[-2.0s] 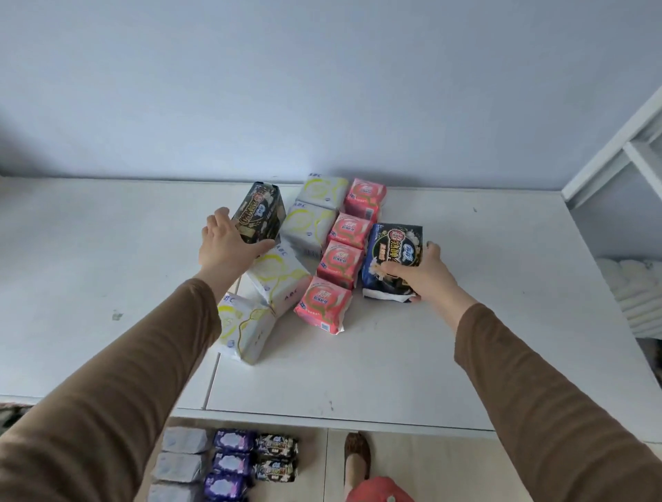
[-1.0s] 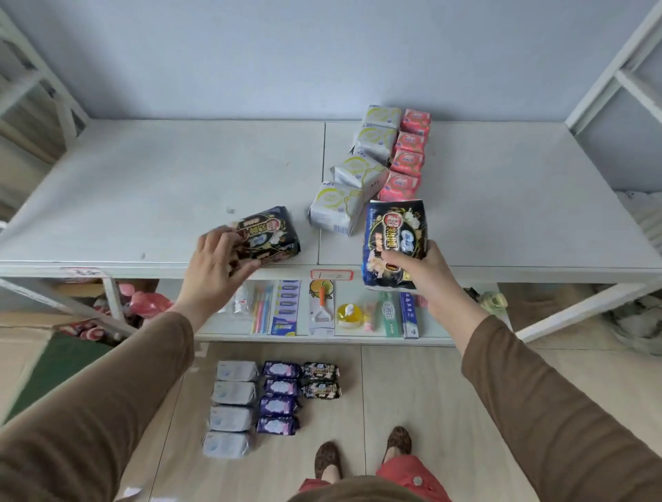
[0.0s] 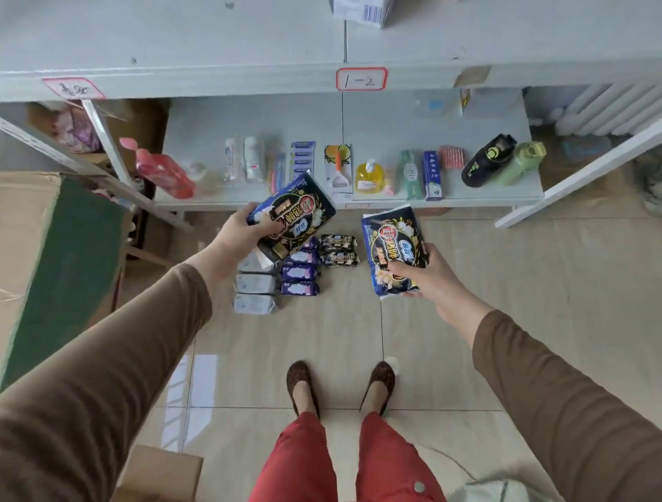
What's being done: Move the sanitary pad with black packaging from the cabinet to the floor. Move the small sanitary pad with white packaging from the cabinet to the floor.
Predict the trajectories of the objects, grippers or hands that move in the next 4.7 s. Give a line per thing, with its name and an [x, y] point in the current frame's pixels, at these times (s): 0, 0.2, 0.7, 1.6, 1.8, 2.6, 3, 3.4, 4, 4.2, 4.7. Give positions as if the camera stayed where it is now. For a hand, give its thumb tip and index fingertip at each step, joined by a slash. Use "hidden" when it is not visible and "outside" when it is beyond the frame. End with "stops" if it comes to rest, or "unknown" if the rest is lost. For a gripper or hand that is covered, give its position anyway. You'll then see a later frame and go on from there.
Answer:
black sanitary pad pack: [293, 215] [295, 253] [319, 303] [344, 280] [345, 280] [340, 277] stops
black sanitary pad pack: [395, 250] [377, 274] [370, 304] [353, 301] [354, 301] [341, 294] stops
small white and yellow pad pack: [362, 10] [362, 10] [362, 10] [362, 10] [362, 10] [362, 10] [362, 10] [362, 10] [362, 10] [362, 10] outside
left hand: [282, 229]/[275, 213] [281, 270]/[279, 251] [325, 295]/[308, 282] [343, 289]/[343, 269] [344, 289]/[341, 273] [328, 281]/[329, 270] [326, 287]/[325, 275] [334, 294]/[334, 280] [409, 160]/[402, 130] [414, 91]/[405, 58] outside
right hand: [387, 267]/[406, 250] [372, 292]/[389, 275] [370, 317]/[382, 303] [362, 311]/[363, 296] [365, 310]/[363, 295] [355, 301]/[355, 288] [358, 304]/[361, 288] [381, 302]/[387, 287] [461, 151]/[470, 129] [473, 87]/[479, 63] outside

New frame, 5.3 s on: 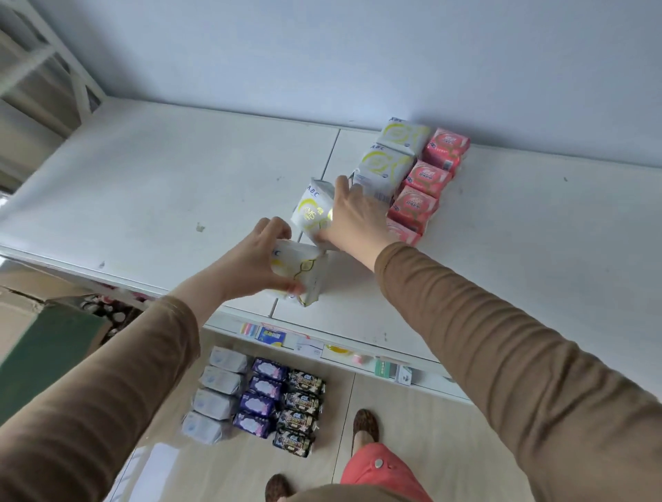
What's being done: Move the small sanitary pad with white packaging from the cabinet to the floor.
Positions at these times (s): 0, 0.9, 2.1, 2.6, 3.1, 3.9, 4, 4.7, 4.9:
small white and yellow pad pack: [297, 269] [247, 458] [345, 392] [345, 388] stops
small white and yellow pad pack: [316, 210] [330, 462] [342, 423] [338, 408] stops
left hand: [304, 292]/[292, 241] [237, 483]/[244, 425] [334, 398]/[340, 382] [326, 392]/[340, 376] [312, 428]/[322, 408] [291, 441]/[297, 399] [283, 410]/[288, 368] [356, 195]/[349, 166] [380, 163]/[370, 138]
right hand: [315, 229]/[342, 194] [329, 488]/[359, 441] [350, 437]/[352, 418] [349, 422]/[348, 404] [350, 451]/[352, 432] [318, 452]/[337, 414] [319, 426]/[337, 386] [415, 183]/[430, 166] [427, 142]/[437, 133]

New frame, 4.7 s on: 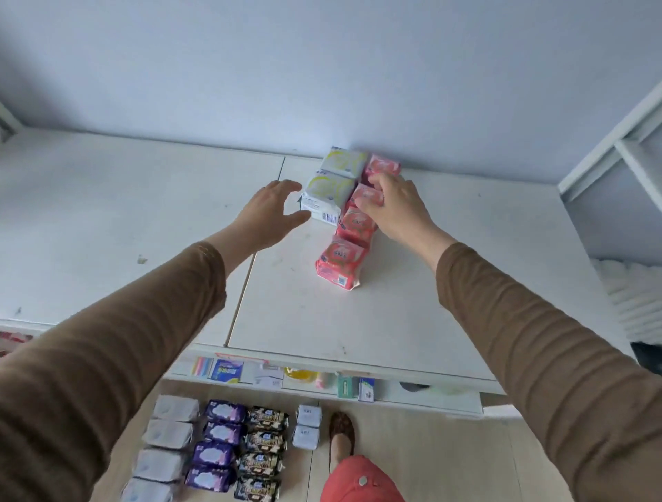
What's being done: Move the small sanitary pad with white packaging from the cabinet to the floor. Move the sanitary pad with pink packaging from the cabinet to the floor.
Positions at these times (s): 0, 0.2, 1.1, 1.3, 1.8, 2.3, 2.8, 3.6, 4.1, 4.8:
small white and yellow pad pack: [327, 197] [327, 197] [282, 206] [250, 230] [224, 485] outside [305, 468] [302, 459] stops
small white and yellow pad pack: [343, 164] [343, 164] [296, 158] [291, 186] [317, 466] outside outside [298, 485] stops
left hand: [306, 213]/[298, 188] [325, 185]/[314, 163] [278, 229]/[269, 195] [242, 257]/[228, 217] outside/[200, 473] outside [293, 486]/[298, 461] [282, 474]/[291, 456] outside/[291, 499] [314, 445]/[314, 399]
right hand: [358, 200]/[370, 186] [365, 165]/[372, 158] [302, 178]/[321, 156] [296, 204]/[320, 182] outside/[341, 453] outside outside outside/[310, 479] outside [368, 458]/[378, 417]

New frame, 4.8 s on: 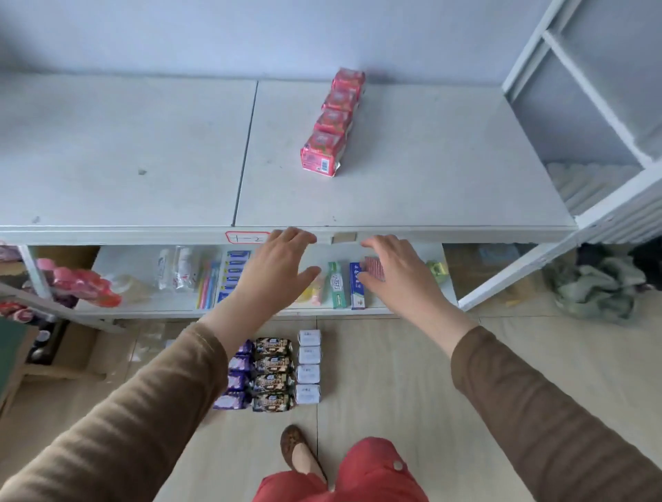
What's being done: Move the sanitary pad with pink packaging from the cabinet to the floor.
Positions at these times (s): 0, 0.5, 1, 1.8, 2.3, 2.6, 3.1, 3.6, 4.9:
pink sanitary pad pack: [323, 153] [323, 153] [321, 161] [318, 291] [347, 384] [343, 368] [337, 335] stops
pink sanitary pad pack: [333, 122] [333, 122] [330, 125] [390, 258] [394, 379] [370, 383] [343, 363] [335, 352] [335, 348]
left hand: [318, 265]/[314, 236] [323, 147]/[318, 130] [320, 162]/[318, 141] [328, 303]/[311, 276] [356, 394]/[343, 374] [346, 378]/[338, 360] [339, 343]/[334, 328] [327, 342]/[329, 324] [375, 323]/[368, 299]
right hand: [361, 271]/[365, 243] [357, 149]/[363, 135] [329, 127]/[343, 115] [392, 261]/[407, 249] [389, 391]/[399, 371] [369, 393]/[375, 379] [346, 371]/[348, 358] [342, 359]/[339, 346] [417, 316]/[417, 292]

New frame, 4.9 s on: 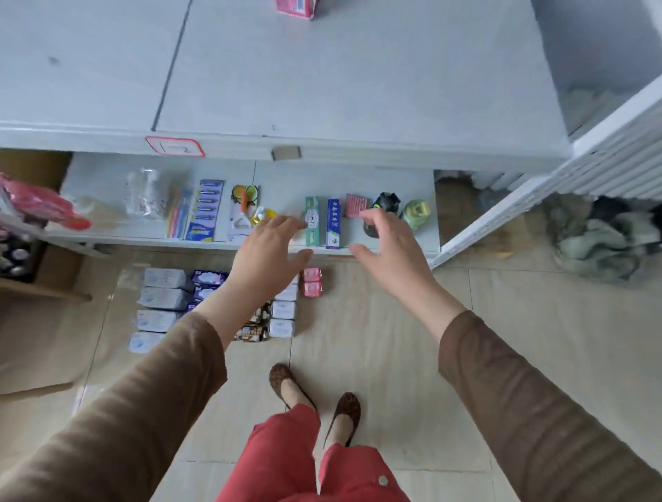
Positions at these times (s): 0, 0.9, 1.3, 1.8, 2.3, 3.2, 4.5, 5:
pink sanitary pad pack: [296, 7] [296, 7] [297, 6] [272, 46] [259, 229] [310, 309] [311, 301] [311, 301]
pink sanitary pad pack: outside outside outside outside [345, 211] [330, 331] [314, 317] [314, 317]
left hand: [308, 250]/[305, 224] outside outside [279, 44]/[262, 18] [262, 245]/[250, 213] [311, 319]/[304, 304] [283, 330]/[284, 318] [236, 370]/[228, 350]
right hand: [356, 245]/[360, 218] outside outside outside [345, 219]/[355, 195] [327, 337]/[338, 327] [316, 332]/[320, 311] [280, 353]/[283, 335]

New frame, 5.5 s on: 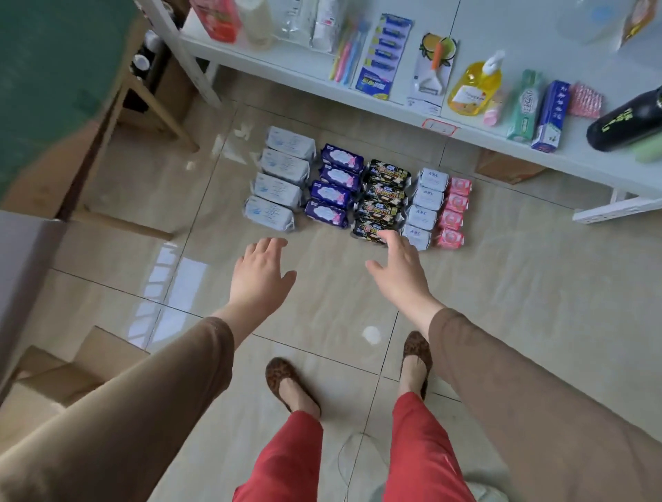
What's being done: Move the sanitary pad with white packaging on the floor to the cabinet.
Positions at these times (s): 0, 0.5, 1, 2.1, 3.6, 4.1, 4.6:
large white ABC pad pack: [276, 190] [276, 190] [276, 190] [264, 192] outside outside outside
large white ABC pad pack: [269, 214] [269, 214] [269, 214] [277, 231] hidden outside outside
left hand: [293, 271]/[282, 242] [228, 223]/[224, 197] [235, 201]/[241, 182] [248, 204]/[245, 182] unknown
right hand: [372, 259]/[377, 234] [300, 229]/[311, 204] [276, 225]/[287, 203] [284, 250]/[294, 230] unknown

